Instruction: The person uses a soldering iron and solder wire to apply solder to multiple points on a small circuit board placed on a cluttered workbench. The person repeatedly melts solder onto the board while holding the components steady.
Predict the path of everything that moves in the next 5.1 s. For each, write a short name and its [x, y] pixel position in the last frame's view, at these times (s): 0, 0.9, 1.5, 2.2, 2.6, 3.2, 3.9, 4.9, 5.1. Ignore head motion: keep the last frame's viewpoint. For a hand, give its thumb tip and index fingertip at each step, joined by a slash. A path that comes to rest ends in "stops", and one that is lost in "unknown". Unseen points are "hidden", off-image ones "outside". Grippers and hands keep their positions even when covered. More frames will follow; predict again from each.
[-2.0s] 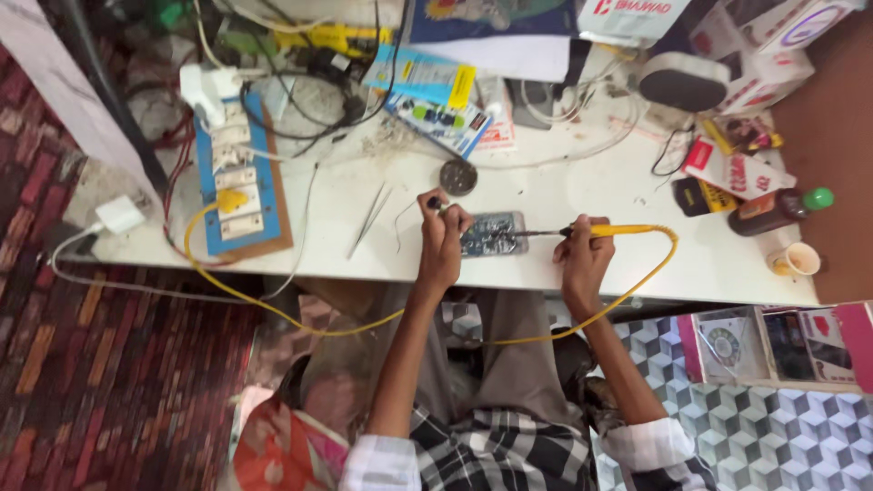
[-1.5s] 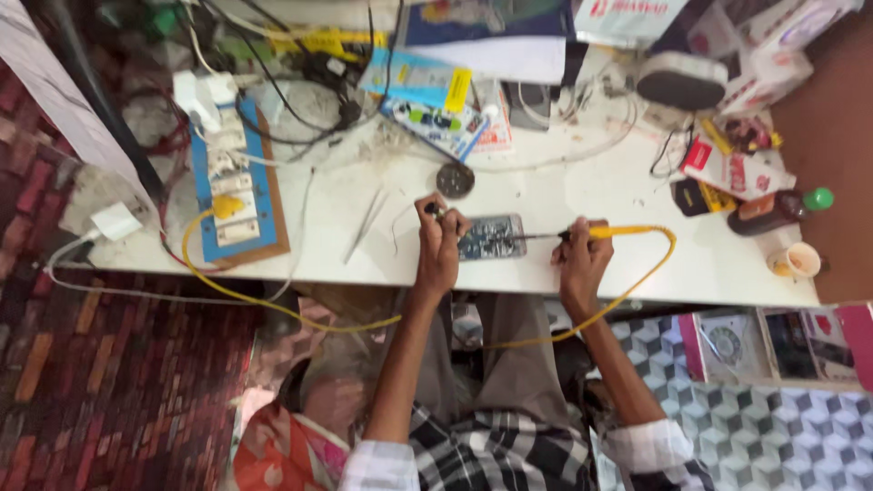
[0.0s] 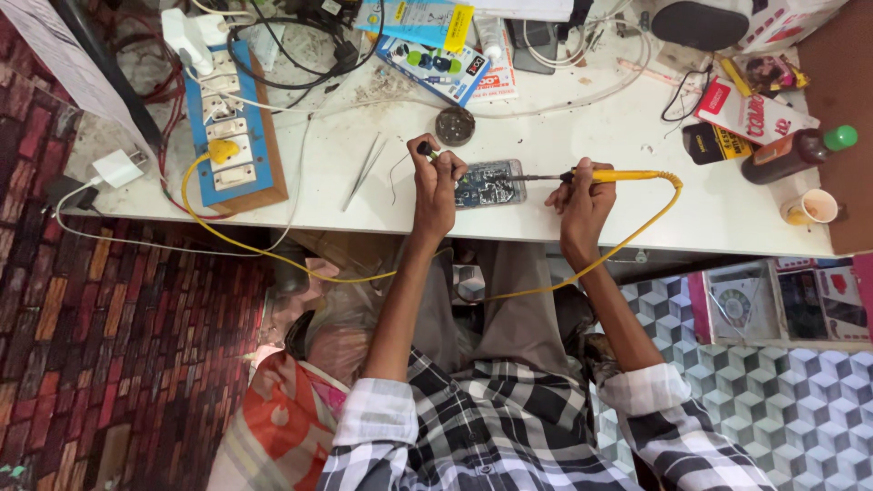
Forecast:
yellow soldering iron: [596, 176] [591, 176] [589, 180] [587, 184] [591, 174] [596, 193] [585, 191] [599, 183] [601, 191]
right hand: [587, 162]/[578, 175] [582, 161]/[573, 175] [579, 165]/[576, 177] [575, 169]/[577, 179] [581, 160]/[576, 174] [587, 178]/[581, 188] [574, 180]/[578, 182] [586, 176]/[599, 179] [591, 173]/[600, 178]

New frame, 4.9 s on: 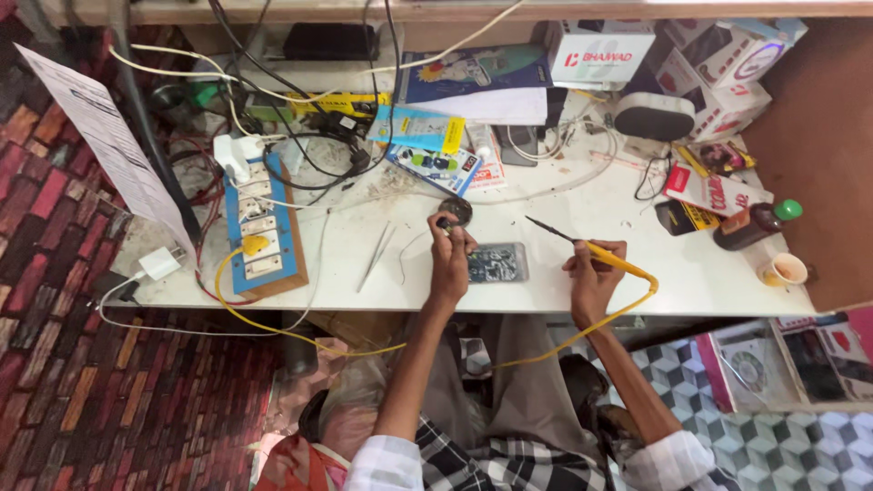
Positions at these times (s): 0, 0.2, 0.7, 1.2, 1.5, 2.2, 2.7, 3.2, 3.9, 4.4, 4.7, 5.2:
yellow soldering iron: [595, 250] [598, 257] [605, 250] [599, 249] [594, 251] [589, 251] [592, 250] [592, 243] [579, 236] [537, 197] [531, 186] [534, 187]
right hand: [581, 244]/[594, 246] [586, 242]/[595, 245] [590, 235]/[588, 239] [582, 236]/[578, 241] [578, 237]/[573, 244] [572, 239]/[564, 246] [575, 237]/[567, 245] [576, 233]/[568, 240] [562, 226]/[561, 233] [518, 198]/[524, 204] [517, 191]/[520, 198] [518, 190]/[521, 198]

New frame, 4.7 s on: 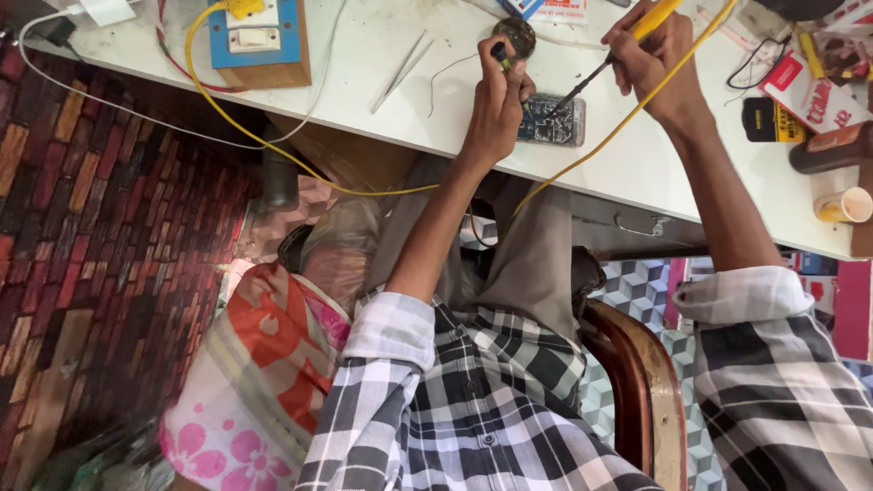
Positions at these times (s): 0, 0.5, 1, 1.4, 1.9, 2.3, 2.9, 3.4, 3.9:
yellow soldering iron: [637, 33] [638, 36] [631, 50] [637, 46] [666, 66] [648, 93] [689, 123] [668, 146] [663, 141]
left hand: [521, 61]/[514, 48] [516, 62]/[511, 47] [519, 65]/[512, 55] [520, 65]/[513, 55] [525, 68]/[514, 54] [522, 73]/[511, 53] [523, 73]/[512, 63] [515, 70]/[504, 69] [517, 69]/[506, 70]
right hand: [617, 35]/[614, 48] [617, 35]/[613, 49] [618, 40]/[623, 67] [633, 38]/[627, 64] [646, 51]/[642, 74] [629, 74]/[626, 99] [682, 100]/[665, 105] [663, 128]/[652, 135] [654, 127]/[646, 128]

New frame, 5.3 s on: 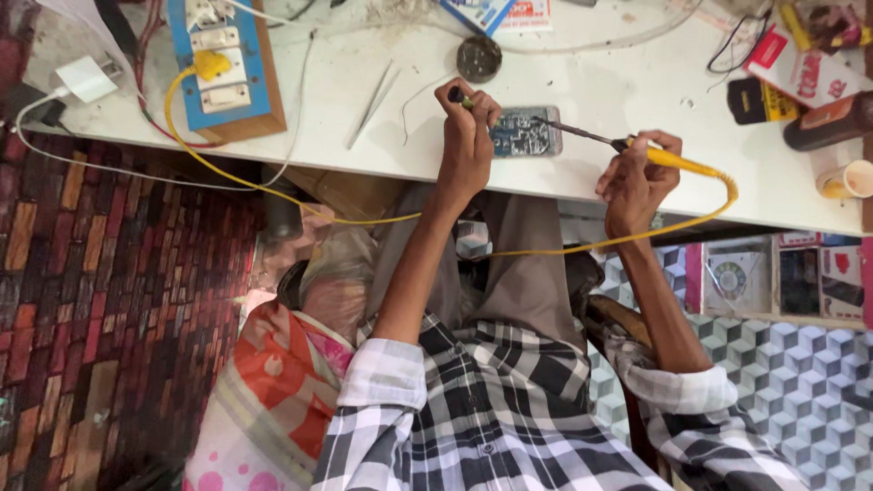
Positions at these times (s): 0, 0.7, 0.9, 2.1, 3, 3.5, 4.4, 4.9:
yellow soldering iron: [652, 154] [680, 139] [681, 133] [665, 156] [649, 155] stops
green and black screwdriver: [465, 102] [470, 90] [470, 94] [508, 78] [485, 99] [478, 97] stops
left hand: [482, 98]/[473, 94] [489, 88]/[479, 81] [490, 87]/[480, 82] [524, 82]/[518, 65] [502, 94]/[496, 78] [496, 91]/[487, 77] [495, 96]/[488, 87] [492, 97]/[484, 87]
right hand: [639, 139]/[638, 141] [671, 137]/[662, 132] [682, 115]/[658, 123] [660, 139]/[643, 146] [641, 140]/[630, 149] [639, 139]/[627, 148] [633, 136]/[622, 148] [642, 139]/[630, 151]

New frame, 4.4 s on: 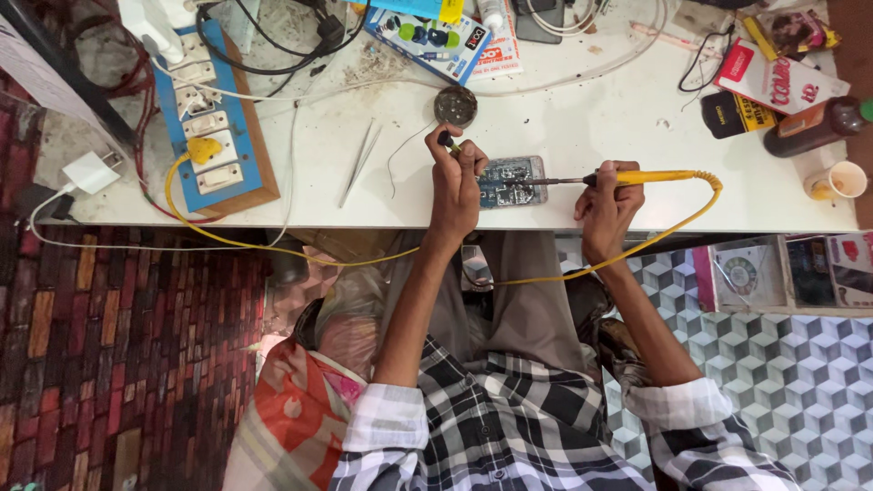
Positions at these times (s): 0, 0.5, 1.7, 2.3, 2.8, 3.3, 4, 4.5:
yellow soldering iron: [621, 177] [627, 179] [615, 178] [621, 181] [626, 194] [629, 196] [623, 195] [641, 183]
left hand: [467, 142]/[462, 132] [465, 144]/[457, 133] [467, 141]/[458, 130] [471, 148]/[461, 136] [476, 156]/[469, 151] [475, 155]/[468, 150] [477, 152]/[468, 146] [469, 157]/[459, 149]
right hand: [611, 164]/[602, 175] [620, 165]/[612, 176] [601, 163]/[602, 172] [608, 168]/[607, 175] [616, 182]/[610, 190] [617, 183]/[613, 189] [610, 182]/[608, 189] [628, 165]/[617, 178]

